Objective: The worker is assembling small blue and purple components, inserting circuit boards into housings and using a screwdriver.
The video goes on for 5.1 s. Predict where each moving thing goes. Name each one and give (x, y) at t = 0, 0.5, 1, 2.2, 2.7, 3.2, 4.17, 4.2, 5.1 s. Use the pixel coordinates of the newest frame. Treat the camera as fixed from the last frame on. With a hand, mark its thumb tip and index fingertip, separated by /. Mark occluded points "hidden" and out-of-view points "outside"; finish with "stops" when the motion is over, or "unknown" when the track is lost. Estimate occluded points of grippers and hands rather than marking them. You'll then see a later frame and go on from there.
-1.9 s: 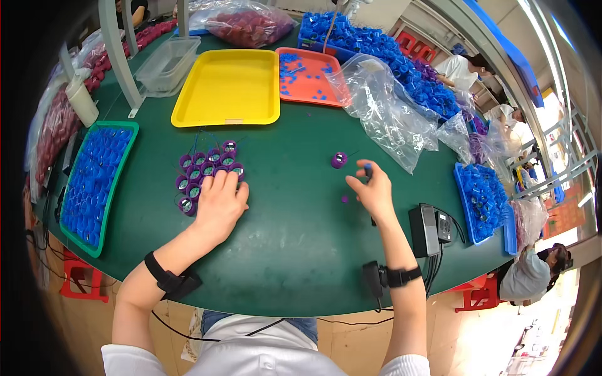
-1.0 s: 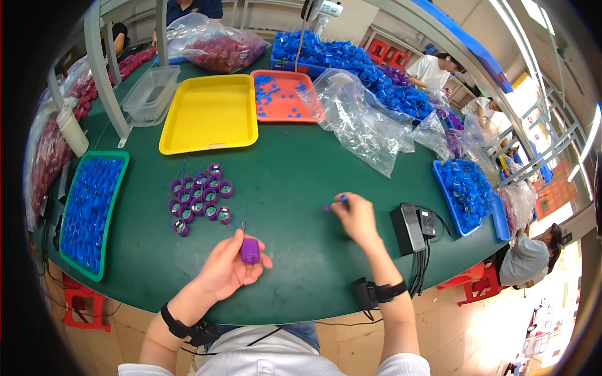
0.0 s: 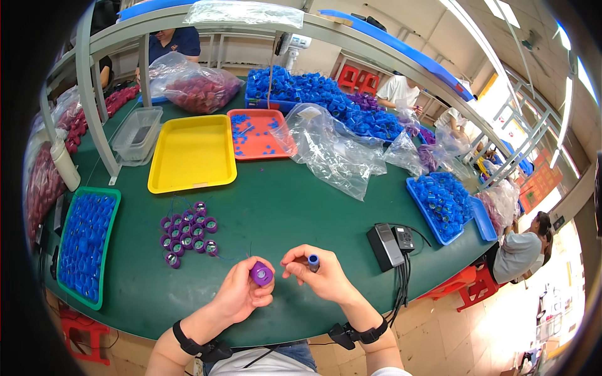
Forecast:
purple housing with wire: (262, 274) (271, 275) (268, 280) (262, 293) (265, 285) (248, 287) (206, 285) (196, 284) hidden
tiny purple cap: (283, 265) (287, 283) (275, 286) hidden hidden hidden hidden hidden hidden
black pen tool with blue end: (313, 264) (337, 285) (327, 286) (294, 292) (306, 320) (281, 305) (280, 275) (288, 268) (326, 188)
left hand: (255, 259)/(268, 273) (263, 258)/(276, 269) (255, 263)/(272, 273) (247, 277)/(263, 286) (252, 268)/(267, 275) (241, 275)/(250, 280) (212, 288)/(205, 279) (204, 288)/(195, 277) (197, 252)/(167, 208)
right hand: (289, 265)/(285, 261) (290, 286)/(289, 278) (273, 288)/(275, 278) (263, 291)/(260, 283) (283, 298)/(273, 282) (268, 299)/(263, 286) (272, 279)/(275, 266) (280, 274)/(285, 256) (209, 254)/(197, 195)

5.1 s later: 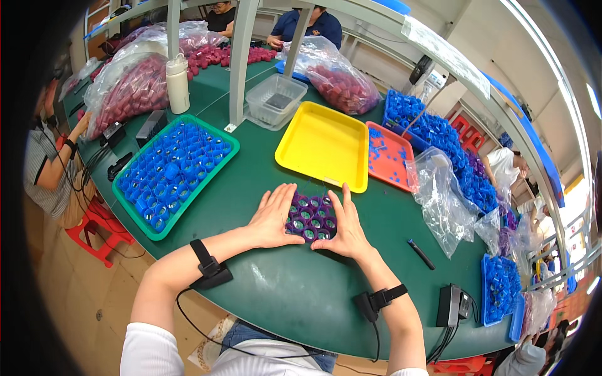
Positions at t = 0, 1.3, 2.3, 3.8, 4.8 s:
bunch of wired purple housings: (311, 217) (300, 211) (347, 215) (560, 249) (556, 305)
purple housing with wire: hidden (298, 243) (298, 243) hidden (442, 309)
left hand: (300, 239)/(292, 186) (280, 185)/(285, 172) (288, 227)/(287, 209) (433, 272)/(430, 277) (445, 311)/(438, 306)
right hand: (313, 247)/(333, 191) (285, 231)/(287, 198) (349, 192)/(359, 197) (521, 243)/(527, 249) (540, 300)/(541, 305)

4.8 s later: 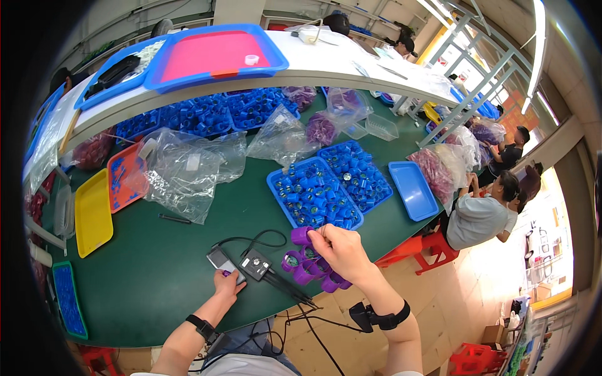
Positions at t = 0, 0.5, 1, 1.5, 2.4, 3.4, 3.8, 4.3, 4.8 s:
bunch of wired purple housings: (313, 261) (359, 197) (402, 170) (409, 166) (404, 153) (411, 153) stops
purple housing with wire: (226, 274) (227, 276) hidden hidden hidden (351, 108) (349, 116) (350, 117) (348, 109)
silver and black power bank: (224, 263) (226, 263) (237, 254) (237, 254) hidden hidden hidden hidden hidden
left hand: (237, 271)/(230, 268) (237, 279)/(232, 277) (371, 284)/(383, 273) (421, 197)/(421, 192) (342, 123)/(342, 121) (342, 119)/(343, 114) (341, 120)/(342, 117) (342, 122)/(342, 119) (340, 113)/(339, 109)
right hand: (310, 236)/(321, 241) (356, 178)/(368, 183) (401, 152)/(407, 157) (407, 159)/(413, 162) (401, 153)/(405, 152) (407, 153)/(412, 155) (405, 156)/(409, 158) stops

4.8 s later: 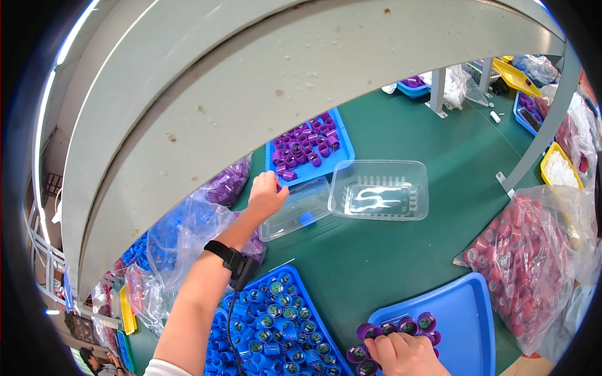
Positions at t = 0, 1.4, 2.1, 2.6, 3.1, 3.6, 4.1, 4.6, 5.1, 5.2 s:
bunch of wired purple housings: (395, 339) (394, 340) (390, 341) (371, 340) hidden hidden hidden hidden hidden hidden
left hand: (284, 190)/(275, 185) (289, 212)/(289, 204) (287, 203)/(285, 195) (273, 184)/(272, 186) (260, 164)/(259, 162) (277, 143)/(274, 136) (293, 178)/(287, 165) (290, 246)/(283, 219) outside unknown
right hand: (373, 345)/(383, 351) (372, 346)/(384, 352) (368, 347)/(381, 352) (350, 323)/(371, 328) (299, 180)/(299, 169) (328, 205)/(330, 194) (402, 254)/(403, 245) (384, 198)/(373, 181) (329, 272)/(323, 256) (279, 276)/(278, 250)

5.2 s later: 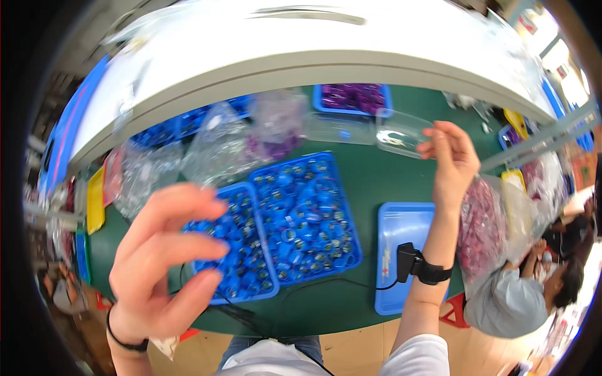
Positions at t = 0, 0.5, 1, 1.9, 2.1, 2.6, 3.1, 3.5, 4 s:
silver and black power bank: hidden hidden (127, 288) (168, 293) (161, 295) stops
black box with cables: hidden hidden (166, 313) (180, 286) stops
clear bag of circuit boards: (218, 149) (218, 149) (218, 149) (218, 149) (218, 149) (218, 149) (185, 137) (141, 195) (161, 275)
left hand: (215, 268)/(219, 245) (92, 132)/(108, 125) (134, 327)/(132, 320) (179, 288)/(169, 282) (158, 295)/(153, 287) (151, 263)/(146, 257) stops
right hand: (436, 132)/(434, 123) (265, 236)/(260, 231) (254, 315)/(255, 312) (192, 297)/(199, 278) (185, 305)/(189, 299) (197, 183)/(205, 151) (187, 132)/(205, 117) (162, 172)/(169, 137) outside/(188, 288)

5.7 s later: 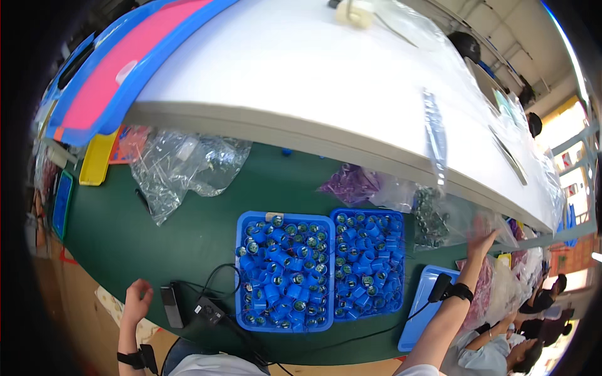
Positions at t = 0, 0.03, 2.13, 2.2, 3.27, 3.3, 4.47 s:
clear bag of circuit boards: (450, 218) (453, 219) (409, 215) (409, 215) (409, 215) (409, 215) hidden
tiny blue cap: (324, 155) (324, 155) hidden hidden (94, 218) (96, 207) hidden
left hand: (149, 290)/(148, 288) (150, 292)/(148, 289) (148, 319)/(146, 317) (157, 313)/(153, 310) (111, 239)/(113, 239) (106, 234)/(109, 234) (126, 209)/(127, 204)
right hand: (500, 228)/(490, 216) (499, 229)/(489, 220) (356, 175)/(357, 175) (350, 165)/(351, 165) (103, 218)/(105, 216) (105, 204)/(107, 202) (235, 161)/(249, 154)

